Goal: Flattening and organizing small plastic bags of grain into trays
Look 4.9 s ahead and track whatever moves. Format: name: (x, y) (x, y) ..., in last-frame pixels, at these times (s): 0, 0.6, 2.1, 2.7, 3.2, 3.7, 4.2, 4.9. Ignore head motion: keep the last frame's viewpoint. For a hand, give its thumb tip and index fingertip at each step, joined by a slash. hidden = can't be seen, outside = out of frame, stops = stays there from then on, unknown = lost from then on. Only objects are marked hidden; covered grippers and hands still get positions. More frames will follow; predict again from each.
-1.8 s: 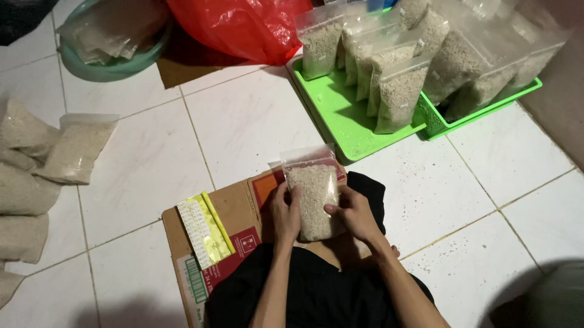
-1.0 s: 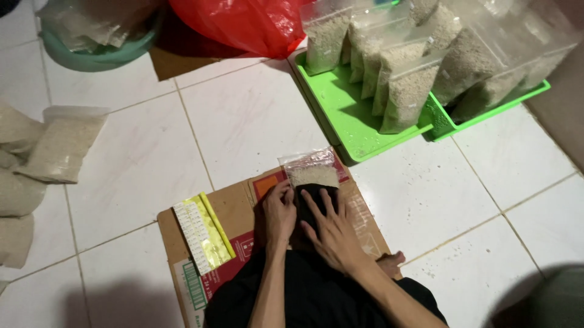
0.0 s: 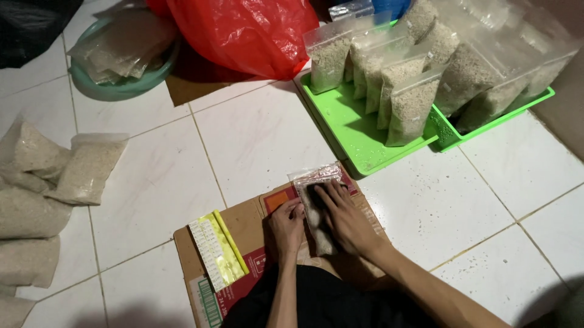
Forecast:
clear zip bag of grain: (318, 211) (322, 200) (331, 199) (305, 195) (326, 226) (321, 231) (362, 291) (362, 291)
black cloth: (319, 196) (321, 225) (315, 206) (342, 229) (277, 264) (286, 260) stops
yellow sheet of white labels: (218, 250) (218, 250) (218, 250) (218, 250) (218, 250) (225, 251) (283, 220) (299, 220)
left hand: (300, 204)/(300, 200) (300, 211)/(301, 203) (301, 209)/(299, 204) (340, 220)/(331, 192) (271, 226)/(257, 216) (215, 252)/(197, 243) (286, 241)/(250, 222) (303, 237)/(276, 232)
right hand: (325, 219)/(313, 188) (329, 257)/(313, 221) (311, 219)/(307, 191) (350, 198)/(346, 196) (333, 206)/(332, 200) (319, 214)/(317, 205) (297, 242)/(296, 236) (308, 240)/(304, 242)

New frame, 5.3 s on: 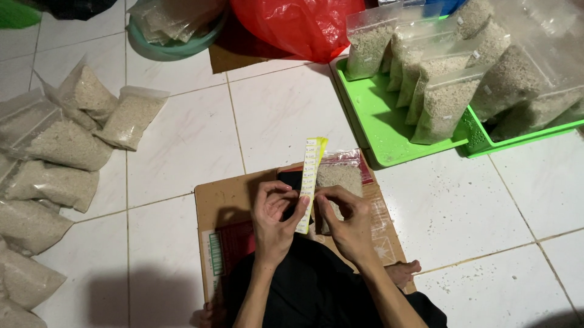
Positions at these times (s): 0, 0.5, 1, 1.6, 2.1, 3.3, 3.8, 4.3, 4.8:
yellow sheet of white labels: (311, 182) (333, 184) (345, 174) (351, 174) (364, 167) (387, 166) stops
left hand: (309, 195)/(288, 188) (309, 193)/(296, 190) (319, 191)/(320, 185) (325, 182)/(326, 184) (331, 187)/(331, 190) (335, 196)/(331, 197) (335, 196)/(329, 198) (341, 196)/(331, 198) (334, 195)/(324, 191)
right hand: (317, 200)/(313, 201) (328, 199)/(328, 187) (329, 195)/(331, 187) (341, 194)/(339, 190) (355, 181)/(358, 173) (380, 174)/(386, 167) stops

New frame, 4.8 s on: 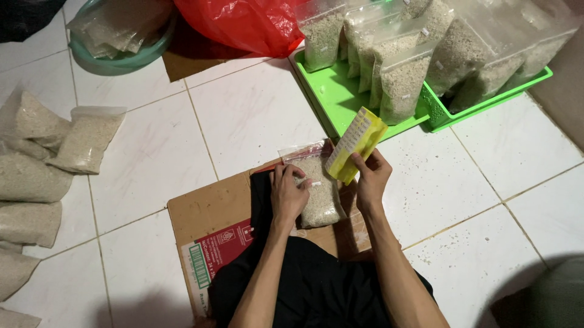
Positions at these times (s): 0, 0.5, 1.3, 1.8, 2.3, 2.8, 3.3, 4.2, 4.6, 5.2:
clear zip bag of grain: (318, 190) (318, 190) (310, 181) (310, 175) (306, 172) (307, 161) (312, 162) (350, 20) (345, 28) (337, 28)
yellow sheet of white labels: (356, 145) (344, 150) (233, 179) stops
left hand: (311, 182)/(301, 180) (300, 169)/(299, 168) (266, 175)/(248, 166) (307, 180)/(285, 165) (309, 182)/(286, 164) (322, 172)/(290, 161) (324, 174)/(290, 164) (339, 55)/(302, 35) (339, 56)/(307, 43) (334, 48)/(308, 49)
right hand: (352, 154)/(356, 149) (346, 155)/(345, 147) (311, 180)/(332, 161) (316, 180)/(334, 157) (319, 179)/(344, 144) (322, 177)/(343, 143) (331, 185)/(333, 154) (353, 177)/(358, 163) (355, 181)/(356, 168) (352, 178)/(353, 171)

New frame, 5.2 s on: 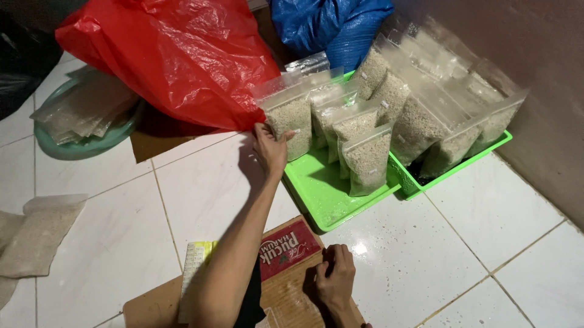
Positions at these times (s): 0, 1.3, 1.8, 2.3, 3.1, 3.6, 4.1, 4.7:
black cloth: (255, 282) (255, 282) (252, 274) (252, 272) (249, 244) (270, 247) (272, 258) (309, 250)
yellow sheet of white labels: (197, 261) (210, 263) (199, 271) stops
left hand: (295, 128)/(270, 128) (204, 280)/(187, 265) (227, 308)/(226, 292) (257, 311)/(233, 284) (236, 276)/(226, 259) (261, 287)/(247, 251) (260, 283)/(245, 260) (103, 253)/(86, 245)
right hand: (323, 264)/(324, 255) (328, 269)/(332, 261) (325, 258)/(320, 262) (301, 272)/(294, 264) (267, 278)/(273, 246) (266, 290)/(262, 243) (262, 293)/(265, 267) (303, 275)/(298, 256)

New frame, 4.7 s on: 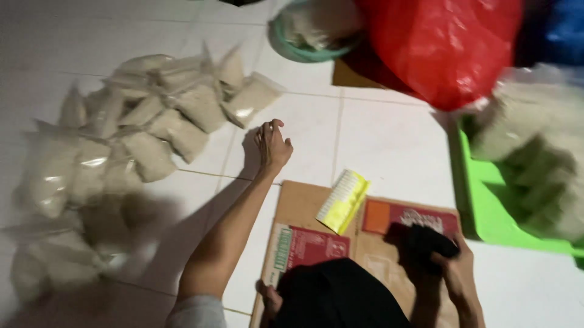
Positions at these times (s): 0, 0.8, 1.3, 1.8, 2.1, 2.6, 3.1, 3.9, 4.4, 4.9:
black cloth: (429, 246) (413, 238) (404, 233) (465, 245) (467, 249) (486, 247) (437, 217) (427, 256) (417, 247) (425, 202)
clear zip bag of grain: (251, 99) (251, 90) (310, 118) (431, 220) (433, 237) (425, 239) (416, 242) (423, 228) (426, 219) (409, 237)
left hand: (287, 141)/(283, 127) (251, 106)/(230, 91) (314, 150)/(283, 129) (425, 254)/(398, 219) (431, 255)/(399, 238) (433, 253)/(401, 240) (398, 220)/(401, 226) (385, 217)/(391, 219) (388, 216)/(390, 215) (385, 212)/(377, 201)

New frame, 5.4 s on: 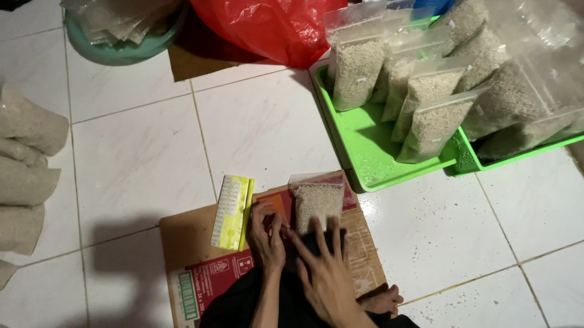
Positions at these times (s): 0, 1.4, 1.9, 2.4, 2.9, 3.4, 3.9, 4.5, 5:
black cloth: (319, 244) (324, 233) (266, 228) (267, 223) (318, 256) (334, 247) (337, 194) (345, 222) (339, 237)
clear zip bag of grain: (318, 208) (330, 274) (327, 214) (323, 252) (336, 267) outside stops
left hand: (277, 214)/(272, 204) (319, 239)/(295, 208) (265, 227)/(248, 216) (264, 222)/(250, 212) (318, 250)/(313, 229) (361, 266)/(353, 234) (350, 204)/(342, 183) (358, 230)/(348, 208) (351, 247)/(346, 223)
right hand: (297, 261)/(290, 228) (334, 237)/(324, 200) (294, 240)/(300, 209) (337, 234)/(340, 215) (330, 231)/(344, 202) (366, 217)/(367, 213) (374, 220)/(375, 214) stops

